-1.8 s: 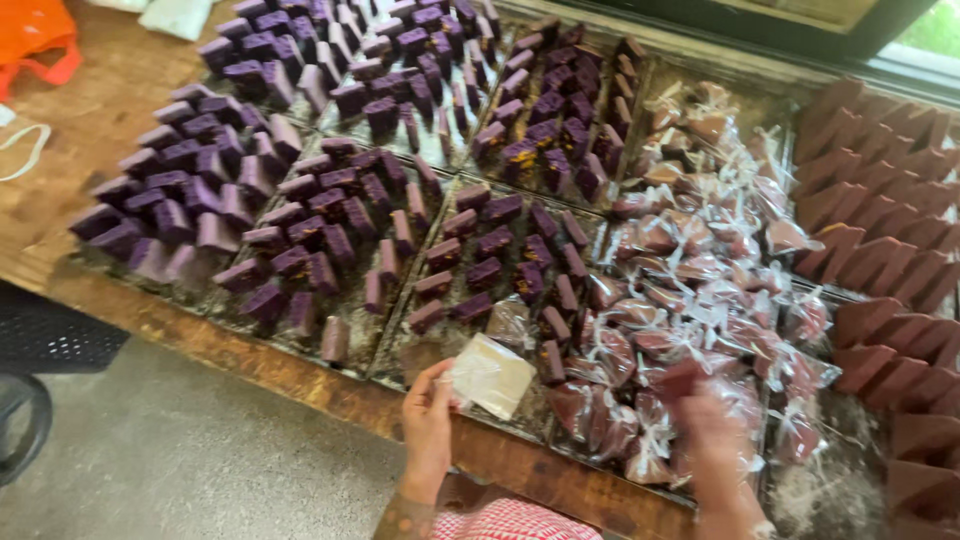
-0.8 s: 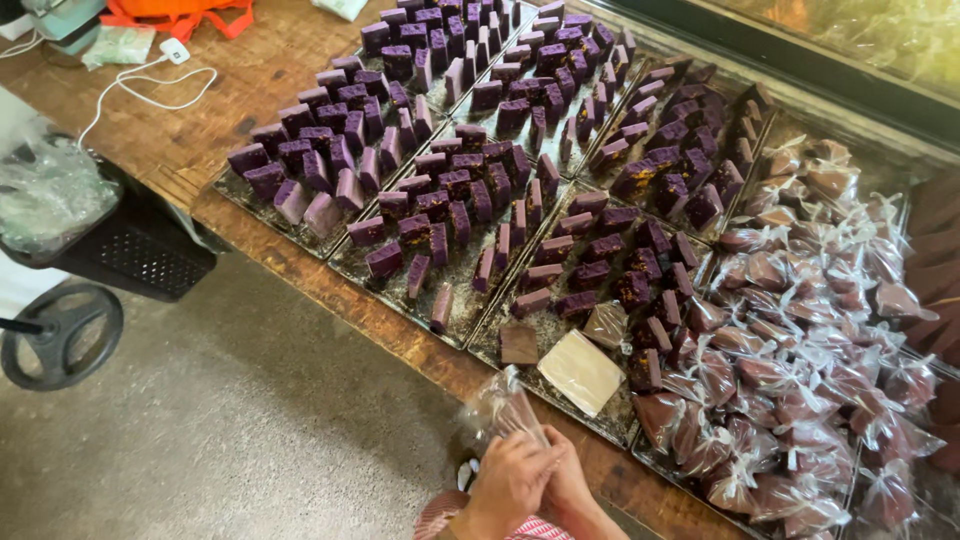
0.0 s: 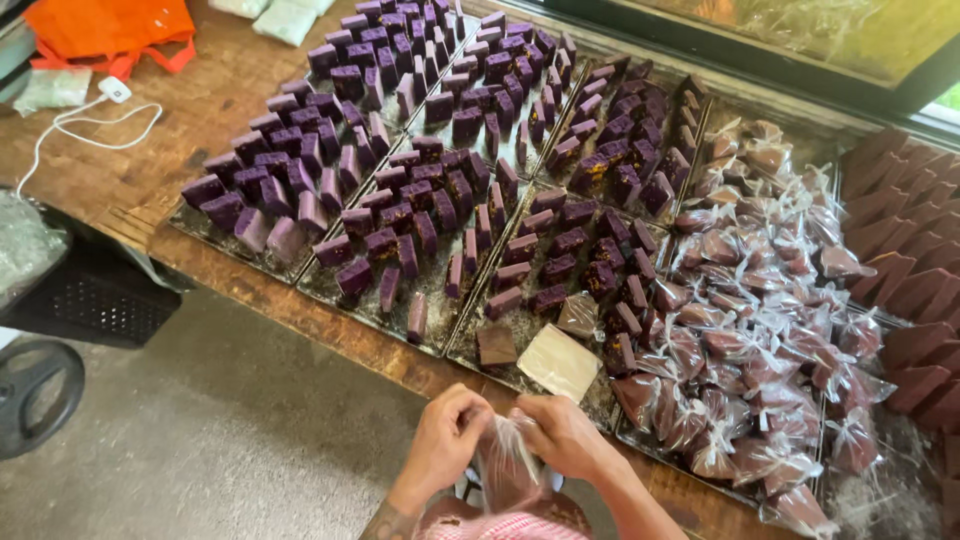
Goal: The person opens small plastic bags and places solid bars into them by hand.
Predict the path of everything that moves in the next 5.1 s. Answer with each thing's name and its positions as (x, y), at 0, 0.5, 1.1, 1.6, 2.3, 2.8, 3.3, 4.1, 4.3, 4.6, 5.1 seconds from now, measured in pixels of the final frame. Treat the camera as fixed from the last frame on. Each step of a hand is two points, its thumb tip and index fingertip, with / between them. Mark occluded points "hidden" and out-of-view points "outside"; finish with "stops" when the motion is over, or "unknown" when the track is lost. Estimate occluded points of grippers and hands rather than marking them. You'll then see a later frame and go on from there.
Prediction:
reddish-brown triangular bar: (509, 480) (515, 445) (521, 461) (560, 470) (675, 464) (959, 487) (921, 449) stops
small clear plastic bag: (507, 462) (515, 439) (520, 444) (561, 466) (676, 462) outside (920, 443) stops
small clear plastic bag: hidden hidden hidden hidden hidden hidden hidden (609, 324) (641, 324) (633, 357) (599, 365)
left hand: (485, 409)/(480, 408) (486, 431)/(484, 425) (522, 438)/(526, 431) (569, 438)/(577, 433) (719, 425)/(713, 424) (626, 375)/(624, 360) (548, 369)/(547, 355) (578, 394)/(572, 373) (591, 357)/(577, 332) (628, 340)/(625, 346) (597, 368)/(585, 368)
right hand: (520, 414)/(530, 419) (538, 442)/(540, 431) (536, 444)/(535, 440) (585, 436)/(588, 435) (728, 473)/(740, 483) outside (578, 372)/(580, 355) (645, 312)/(641, 320) (667, 317)/(657, 328) (657, 342)/(646, 353) (615, 364)/(618, 346)

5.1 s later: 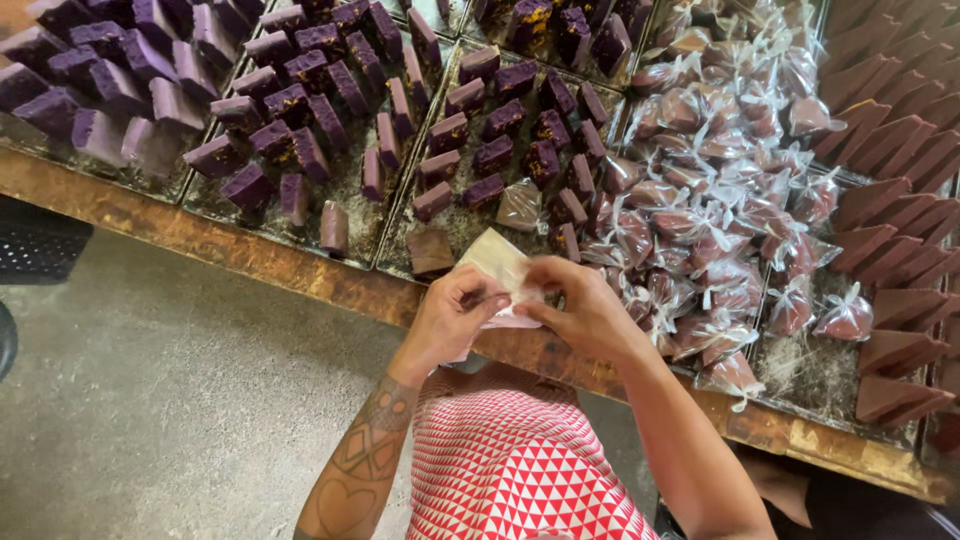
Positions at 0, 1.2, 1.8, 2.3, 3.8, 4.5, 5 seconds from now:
reddish-brown triangular bar: hidden hidden hidden hidden (463, 352) (419, 395) (416, 308)
small clear plastic bag: (510, 297) (509, 336) (613, 293) (534, 261) (446, 332) (417, 388) (414, 317)
small clear plastic bag: hidden hidden hidden (534, 326) hidden hidden (357, 378)
left hand: (508, 300)/(497, 299) (505, 379)/(506, 337) (578, 308)/(584, 283) (506, 266)/(494, 239) (472, 379)/(491, 345) (394, 371)/(403, 364) (380, 378)/(377, 367)
right hand: (526, 297)/(530, 274) (495, 355)/(492, 358) (639, 307)/(640, 278) (893, 224)/(896, 204) (465, 339)/(458, 329) (435, 376)/(427, 360) (446, 364)/(461, 362)

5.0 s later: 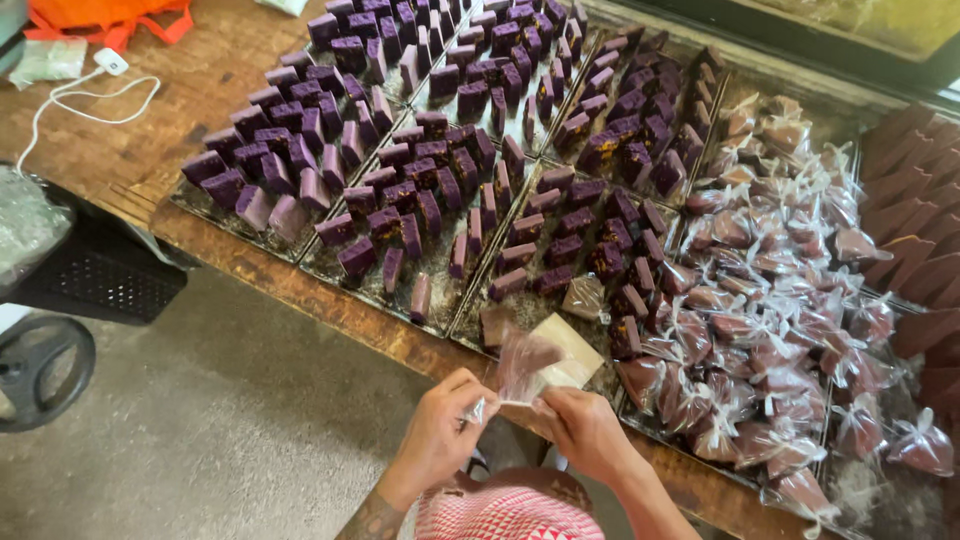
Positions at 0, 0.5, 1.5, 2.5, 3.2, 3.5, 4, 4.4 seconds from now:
reddish-brown triangular bar: (523, 360) (533, 389) (631, 443) hidden hidden hidden hidden hidden
small clear plastic bag: (521, 368) (530, 391) (628, 423) hidden hidden hidden hidden hidden
small clear plastic bag: (473, 413) (490, 406) hidden (602, 413) (647, 406) (683, 406) (692, 377) (619, 355)
left hand: (493, 414)/(490, 405) (517, 407)/(519, 417) (616, 426)/(628, 422) (609, 398)/(614, 384) (634, 391)/(624, 371) (692, 421)/(685, 416) (653, 357)/(651, 350) (600, 349)/(602, 334)
right hand: (541, 417)/(554, 418) (539, 421)/(536, 428) (639, 449)/(650, 448) (725, 383)/(720, 379) (656, 411)/(659, 411) (688, 412)/(681, 420) (772, 411)/(760, 384) outside

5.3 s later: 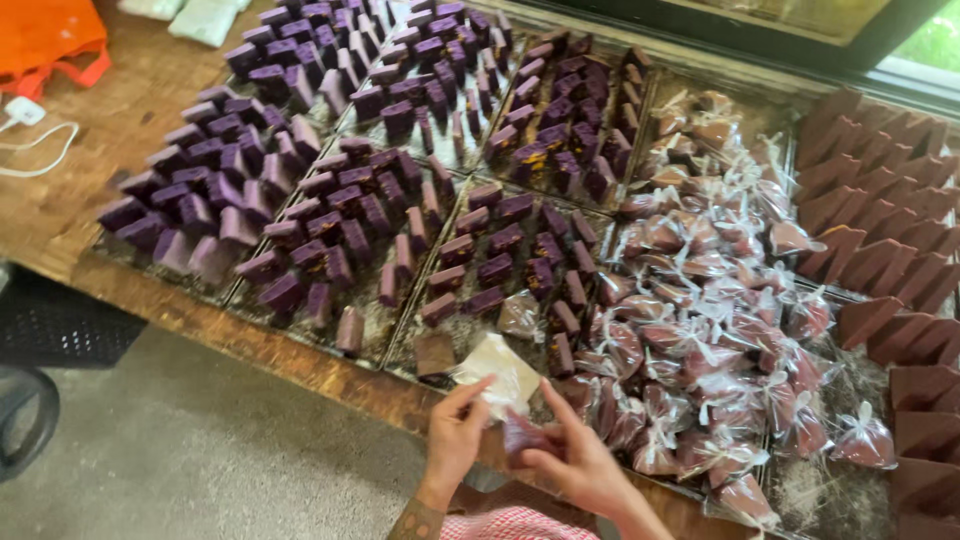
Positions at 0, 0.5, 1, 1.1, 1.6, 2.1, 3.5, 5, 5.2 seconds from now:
reddish-brown triangular bar: (526, 436) (456, 465) (430, 486) (441, 470) (443, 473) (461, 446) (409, 360) (481, 486) (525, 492)
small clear plastic bag: (502, 393) (418, 419) (414, 438) (416, 437) (420, 427) (458, 428) (409, 370) (483, 482) (525, 489)
left hand: (484, 401)/(492, 382) (430, 459)/(442, 435) (411, 457)/(423, 433) (410, 457)/(421, 433) (426, 456)/(438, 435) (450, 453)/(457, 432) (394, 420)/(391, 424) (479, 464)/(485, 454) (518, 462)/(529, 450)
right hand: (537, 455)/(548, 391) (440, 478)/(434, 456) (432, 482)/(428, 454) (443, 465)/(437, 454) (448, 475)/(452, 431) (470, 455)/(463, 448) (428, 432)/(428, 429) (495, 464)/(494, 456) (533, 449)/(537, 453)

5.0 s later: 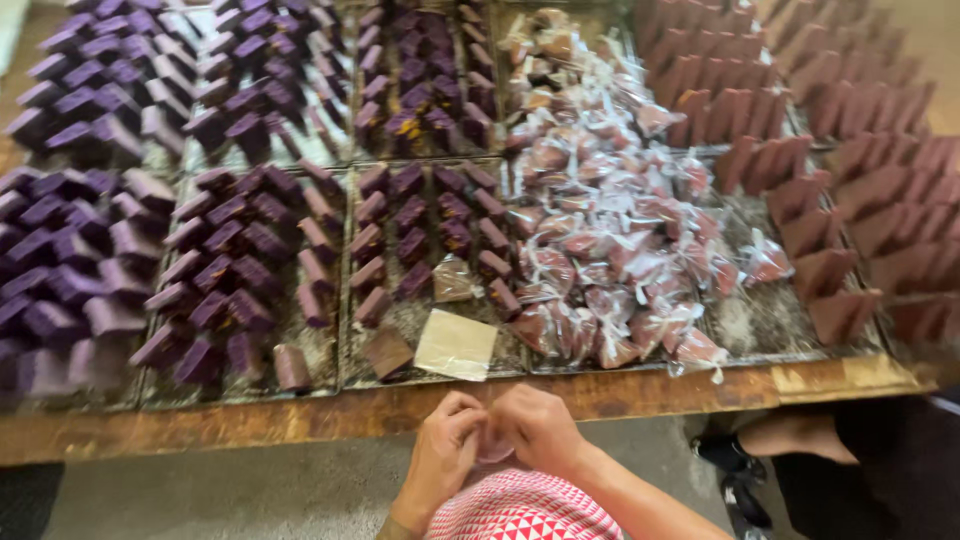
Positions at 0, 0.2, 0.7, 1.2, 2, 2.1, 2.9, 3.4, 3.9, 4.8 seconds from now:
reddish-brown triangular bar: (495, 442) (529, 434) (570, 391) (734, 268) (737, 259) stops
small clear plastic bag: (495, 438) (528, 431) (571, 383) (737, 265) (736, 256) stops
small clear plastic bag: hidden hidden hidden hidden hidden hidden (478, 281) (427, 403) (406, 410) (414, 370)
left hand: (485, 425)/(486, 413) (520, 404)/(525, 388) (586, 343)/(583, 343) (611, 313)/(614, 290) (451, 371)/(451, 367) (450, 370)/(449, 362) (448, 378)/(424, 346) (408, 370)/(402, 368) (394, 384)/(382, 355) (381, 340)/(379, 343)
right hand: (500, 416)/(496, 409) (527, 388)/(531, 390) (608, 373)/(616, 370) (779, 237)/(767, 236) (470, 370)/(462, 350) (464, 365)/(460, 357) (496, 278)/(495, 284) (431, 369)/(441, 353) (417, 371)/(408, 352) (454, 352)/(474, 345)

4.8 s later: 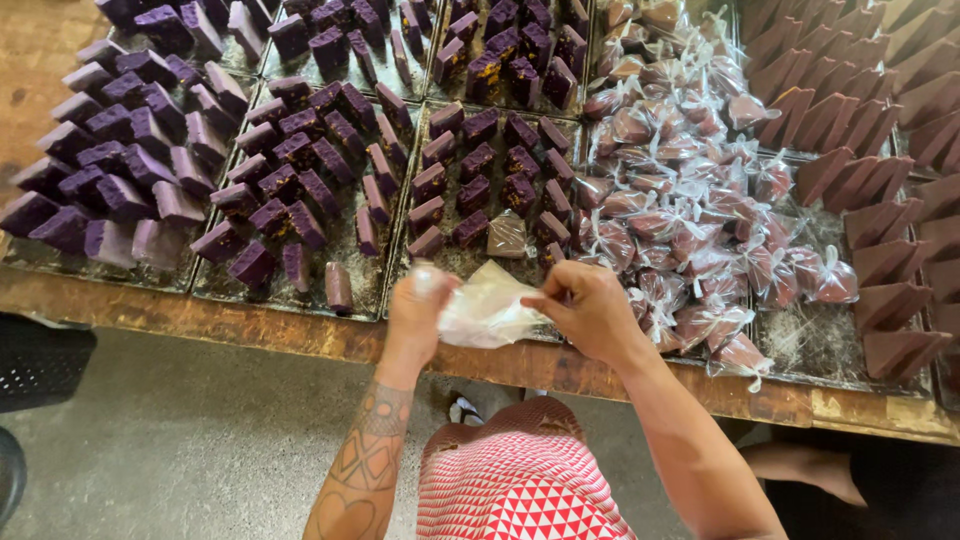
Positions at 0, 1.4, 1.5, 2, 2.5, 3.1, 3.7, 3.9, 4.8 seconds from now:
reddish-brown triangular bar: (814, 177) (814, 177) (814, 177) (819, 176) (773, 186) (522, 312) (462, 407) (457, 410) (467, 374)
small clear plastic bag: (483, 310) (644, 287) (620, 270) (534, 301) (534, 197) (476, 259) (456, 415) (449, 417) (455, 375)
left hand: (453, 277)/(449, 279) (625, 261)/(624, 251) (599, 260)/(597, 248) (515, 297)/(505, 290) (514, 195)/(506, 187) (501, 312)/(510, 283) (440, 404)/(442, 400) (450, 434)/(437, 406) (431, 416)/(435, 400)
right hand: (529, 300)/(550, 296) (687, 286)/(674, 263) (718, 262)/(699, 242) (818, 175)/(816, 170) (771, 192)/(765, 183) (529, 312)/(513, 298) (476, 399)/(480, 396) (476, 407)/(472, 398) (494, 385)/(504, 386)

